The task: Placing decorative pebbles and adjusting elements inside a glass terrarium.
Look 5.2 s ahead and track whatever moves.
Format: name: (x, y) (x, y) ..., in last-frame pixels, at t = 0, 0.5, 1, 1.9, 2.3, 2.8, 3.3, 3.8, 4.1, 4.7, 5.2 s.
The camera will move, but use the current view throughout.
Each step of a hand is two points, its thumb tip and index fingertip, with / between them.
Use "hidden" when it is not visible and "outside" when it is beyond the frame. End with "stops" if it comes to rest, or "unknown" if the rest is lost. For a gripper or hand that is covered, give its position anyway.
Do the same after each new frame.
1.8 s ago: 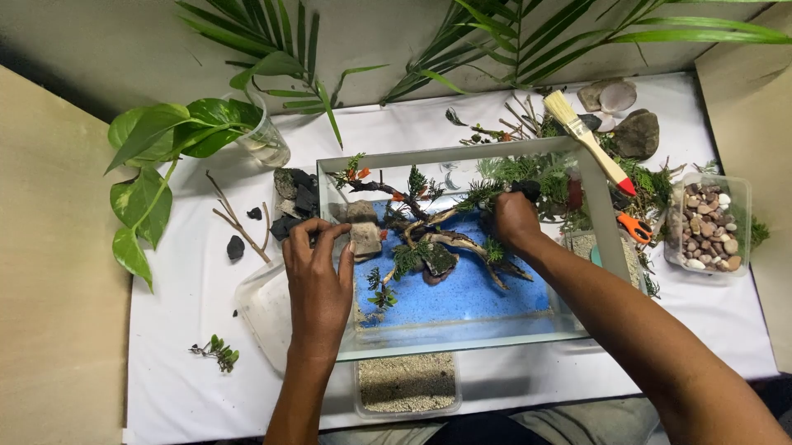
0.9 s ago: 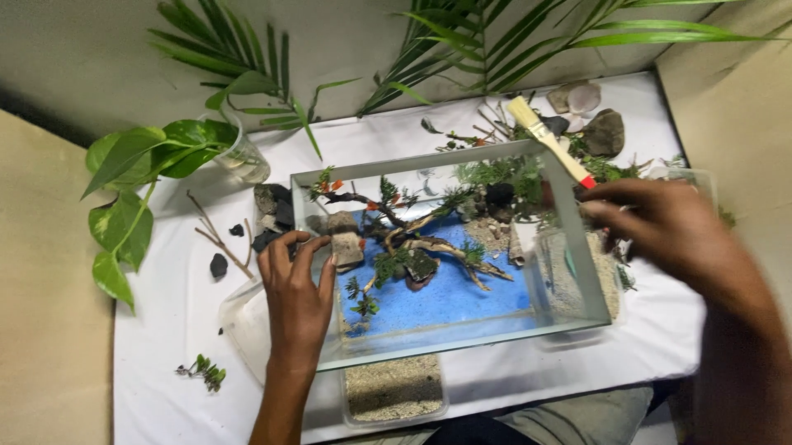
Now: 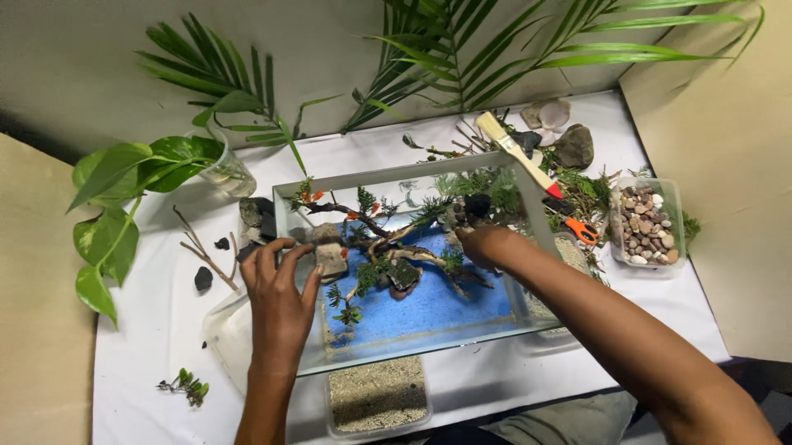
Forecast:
small white pebble: hidden hidden hidden hidden hidden hidden (573, 192) hidden hidden hidden (445, 234)
right hand: (492, 262)/(462, 232) (480, 260)/(467, 247) (439, 250)/(453, 232) (721, 174)/(705, 161) (671, 205)/(661, 190) (657, 202)/(666, 196) (570, 208)/(580, 194) (465, 234)/(468, 234) (448, 242)/(455, 221) (444, 241)/(453, 233) (453, 236)/(455, 232)

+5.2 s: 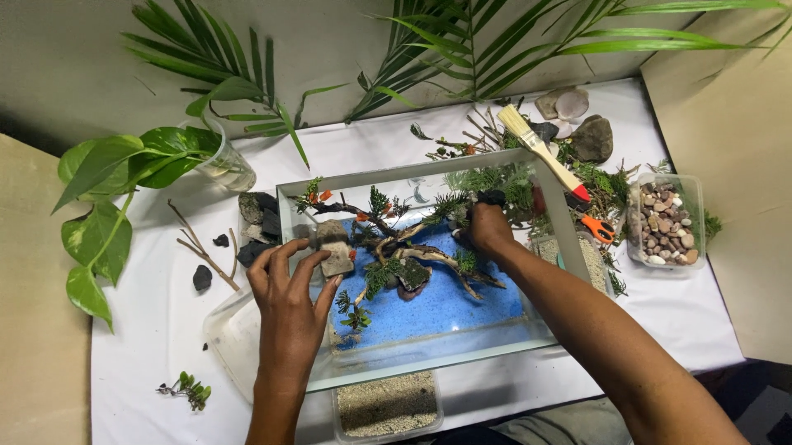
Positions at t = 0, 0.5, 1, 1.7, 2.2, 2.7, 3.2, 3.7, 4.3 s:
right hand: (465, 234)/(467, 230) (493, 234)/(488, 232) (713, 197)/(710, 194) (650, 260)/(664, 265) (547, 246)/(543, 233) (480, 237)/(484, 239) (464, 239)/(463, 244) (476, 240)/(474, 242) (473, 241)/(473, 240)

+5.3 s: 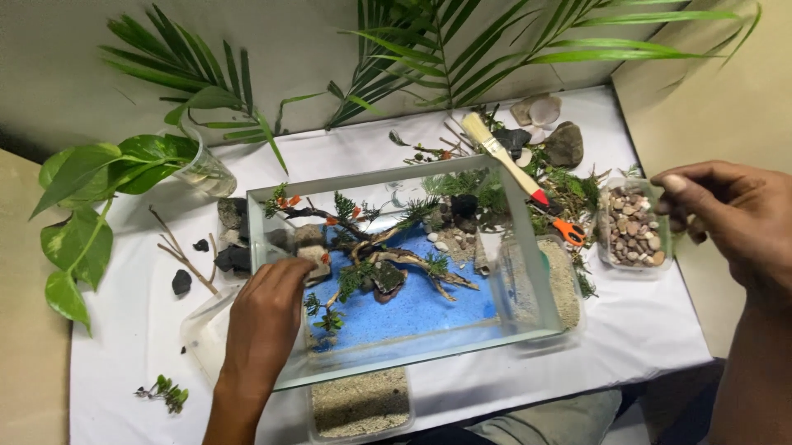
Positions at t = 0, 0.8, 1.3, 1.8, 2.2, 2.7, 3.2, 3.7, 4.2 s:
cream white pebble: hidden hidden hidden hidden (646, 238) (635, 228) (674, 207) hidden hidden
left hand: (301, 287)/(312, 263) (318, 285)/(322, 267) (320, 281)/(321, 268) (321, 282)/(320, 265) (321, 286)/(320, 267) (320, 289)/(320, 268) (330, 292)/(328, 269) stops
right hand: (667, 179)/(659, 177) (649, 207)/(646, 200) (642, 216)/(637, 213) (664, 239)/(646, 225) (633, 241)/(633, 234) (636, 232)/(640, 228) (670, 208)/(675, 199) (451, 244)/(449, 239) (464, 254)/(466, 255)

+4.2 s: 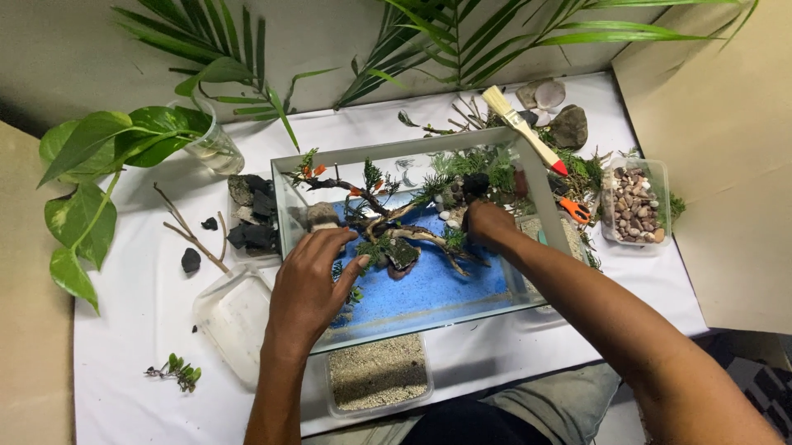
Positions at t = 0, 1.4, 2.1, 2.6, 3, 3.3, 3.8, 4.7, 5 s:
round white pebble: hidden hidden hidden hidden (650, 207) (647, 179) hidden hidden hidden
right hand: (474, 229)/(475, 230) (622, 199)/(616, 200) (644, 236)/(646, 236) (630, 224)/(651, 227) (649, 208)/(656, 203) (648, 185)/(648, 171) (472, 230)/(474, 227) (477, 225)/(478, 234) (477, 223)/(477, 230)

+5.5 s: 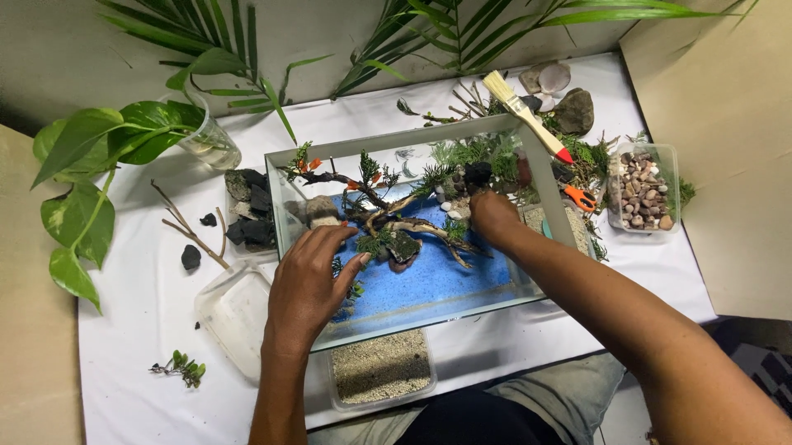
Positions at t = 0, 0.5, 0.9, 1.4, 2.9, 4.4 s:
left hand: (364, 252)/(356, 230) (364, 255)/(357, 231) (360, 255)/(354, 231) (348, 244)/(342, 227) (361, 253)/(353, 232) (362, 256)/(355, 234)
right hand: (481, 216)/(482, 221) (493, 223)/(493, 222) (700, 134)/(694, 132) (626, 162)/(619, 160) (482, 219)/(483, 221) (483, 212)/(483, 216)

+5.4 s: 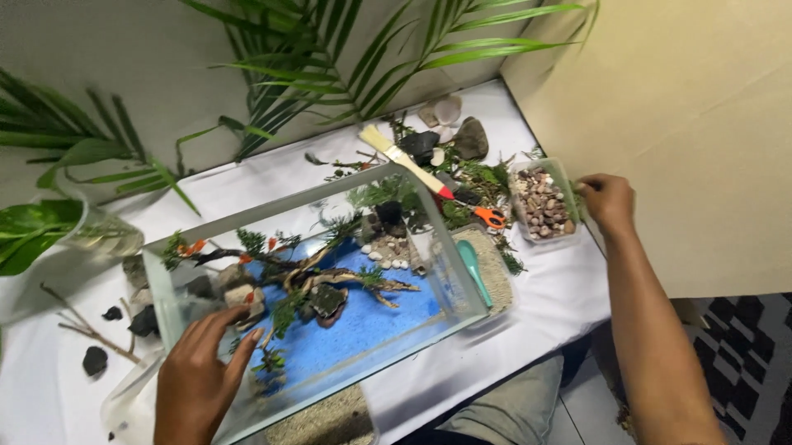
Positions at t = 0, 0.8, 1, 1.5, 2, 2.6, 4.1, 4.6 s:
right hand: (577, 186)/(577, 182) (556, 174)/(548, 174) (558, 176)/(544, 174) (559, 180)/(558, 183) (576, 168)/(576, 163) (411, 260)/(410, 262) (406, 260)/(407, 263) (402, 257)/(403, 262)

